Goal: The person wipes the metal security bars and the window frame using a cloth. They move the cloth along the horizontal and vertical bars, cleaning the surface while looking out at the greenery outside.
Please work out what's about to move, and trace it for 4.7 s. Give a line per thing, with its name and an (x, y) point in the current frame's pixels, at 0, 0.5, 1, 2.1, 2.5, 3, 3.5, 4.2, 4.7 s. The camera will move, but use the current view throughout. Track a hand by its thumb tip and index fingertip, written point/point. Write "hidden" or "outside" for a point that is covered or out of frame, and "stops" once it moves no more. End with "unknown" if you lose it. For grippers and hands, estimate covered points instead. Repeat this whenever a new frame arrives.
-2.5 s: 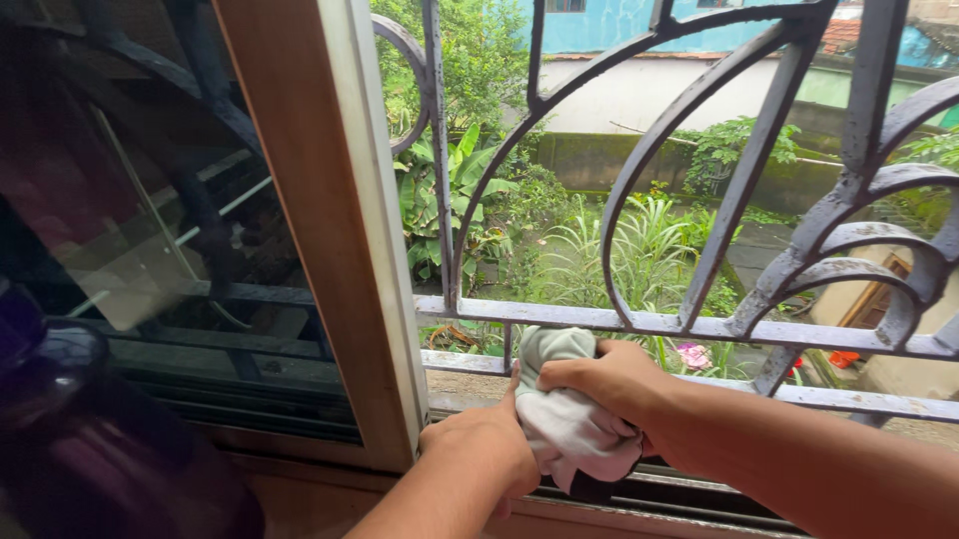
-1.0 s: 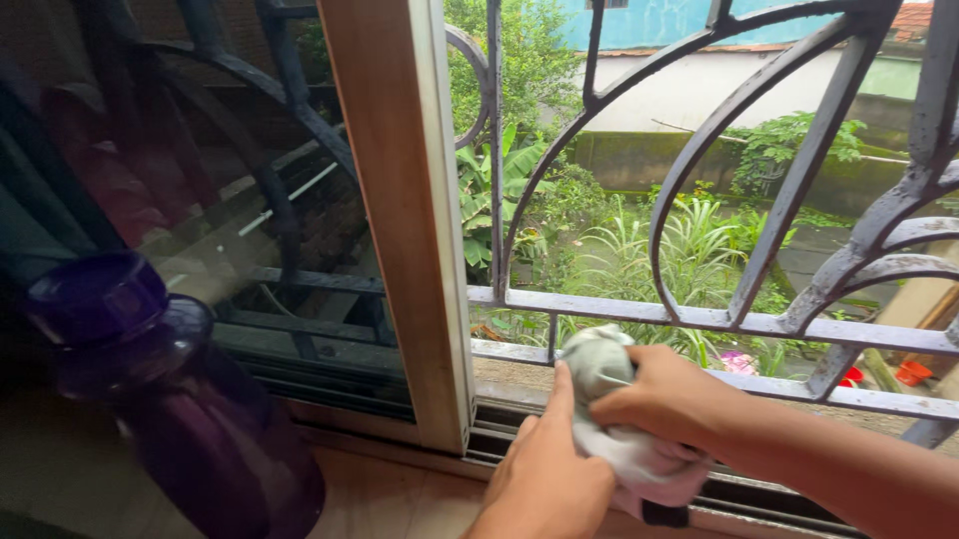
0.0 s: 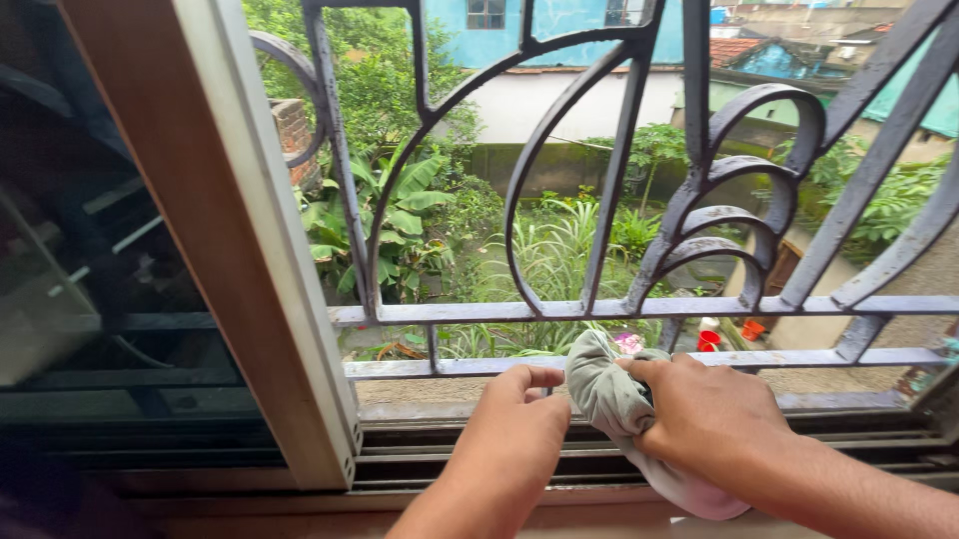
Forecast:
pale green, white and black cloth: (632, 419) (772, 485) (898, 430) (840, 401) (799, 395) (755, 410) (860, 425) (739, 428) (846, 417)
left hand: (566, 401)/(565, 385) (627, 412)/(621, 393) (680, 429)/(633, 341) (644, 447)/(630, 352) (645, 444)/(631, 350) (633, 440)/(629, 350) stops
right hand: (623, 426)/(622, 368) (772, 475)/(766, 454) (873, 399)/(881, 381) (836, 372)/(827, 379) (772, 368)/(772, 356) (720, 383)/(710, 372) (862, 388)/(837, 414) (710, 403)/(702, 380) (876, 393)/(842, 399)

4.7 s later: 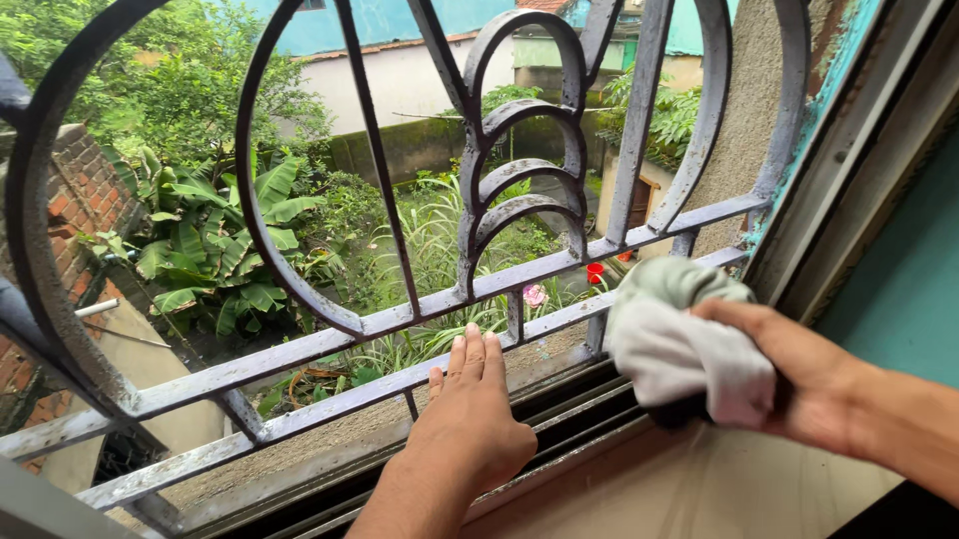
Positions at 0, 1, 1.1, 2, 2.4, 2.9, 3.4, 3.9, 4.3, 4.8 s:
pale green, white and black cloth: (686, 344) (782, 369) (802, 342) (733, 320) (742, 322) (734, 438) (783, 454) (551, 402) (535, 431) (561, 522)
left hand: (502, 432)/(481, 336) (515, 440)/(474, 333) (537, 419)/(448, 334) (657, 428)/(592, 304) (647, 426)/(595, 303) (637, 402)/(593, 298) (548, 478)/(514, 381) outside/(350, 444) outside/(258, 526) (423, 510)/(418, 481)
right hand: (704, 314)/(680, 327) (791, 330)/(764, 345) (802, 312)/(780, 336) (702, 301)/(700, 301) (717, 294)/(711, 285) (752, 440)/(727, 410) (774, 486)/(736, 405) (541, 421)/(533, 324) (499, 434)/(501, 364) outside/(588, 481)

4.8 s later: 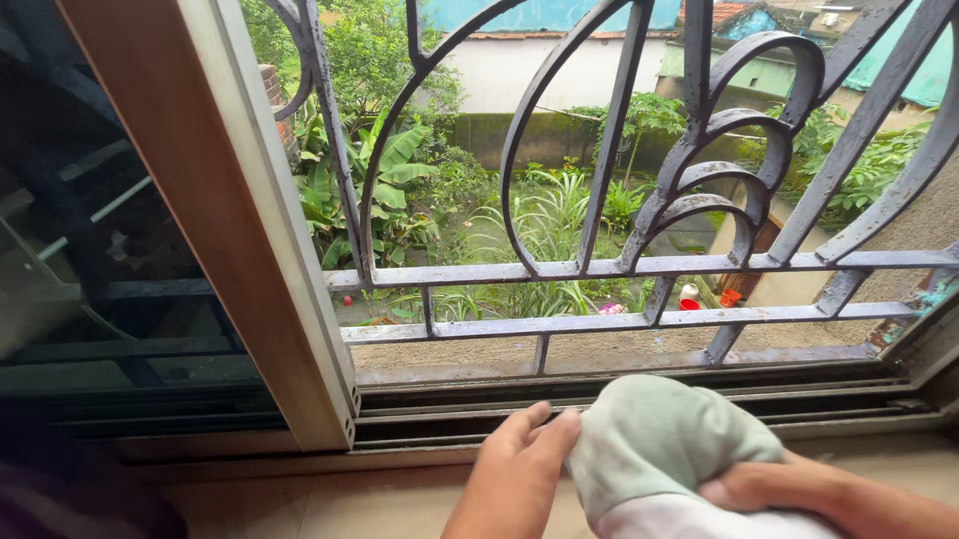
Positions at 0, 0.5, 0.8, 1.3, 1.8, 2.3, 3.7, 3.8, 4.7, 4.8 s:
pale green, white and black cloth: (674, 467) (710, 453) (701, 442) (701, 439) (723, 441) (849, 387) (626, 364) (610, 360) (597, 363) (619, 356)
left hand: (578, 409)/(552, 400) (658, 398)/(658, 411) (600, 394)/(632, 418) (587, 421)/(601, 449) (617, 439)/(555, 418) (555, 382)/(528, 311) (511, 388)/(512, 317) (514, 386)/(511, 317) (527, 374)/(516, 319) (522, 382)/(507, 313)
right hand: (743, 496)/(704, 445) (829, 483)/(784, 425) (798, 421)/(751, 417) (790, 419)/(750, 430) (748, 424)/(710, 436) (847, 352)/(829, 383) (603, 337)/(631, 312) (576, 330)/(600, 302) (570, 327)/(574, 310) (596, 328)/(619, 300)

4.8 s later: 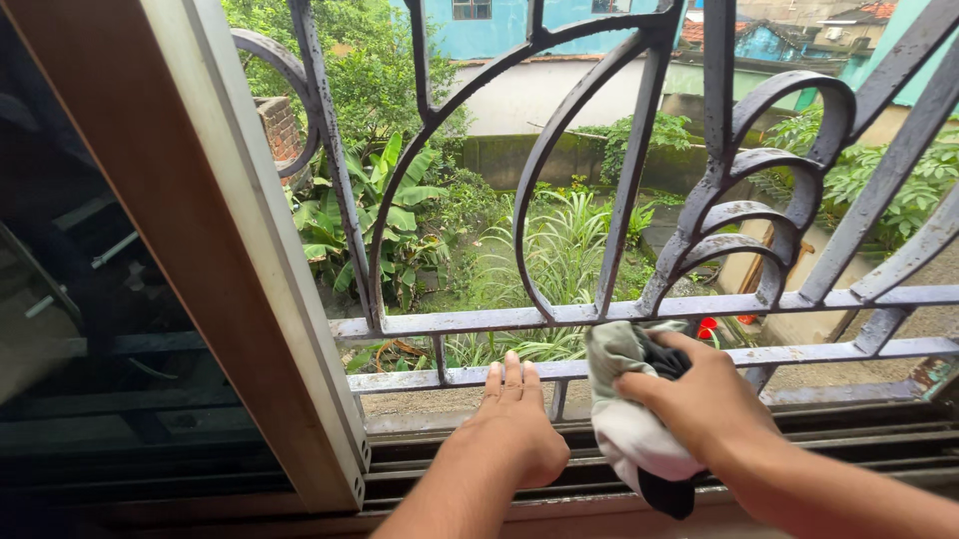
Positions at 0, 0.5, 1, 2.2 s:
pale green, white and black cloth: (641, 413) (587, 410) (504, 408) (559, 412)
left hand: (538, 442)/(521, 362) (514, 471)/(448, 424) (422, 404)/(492, 427) outside/(485, 488)
right hand: (616, 384)/(639, 350) (560, 389)/(615, 339) (499, 432)/(497, 358) (589, 455)/(533, 376)

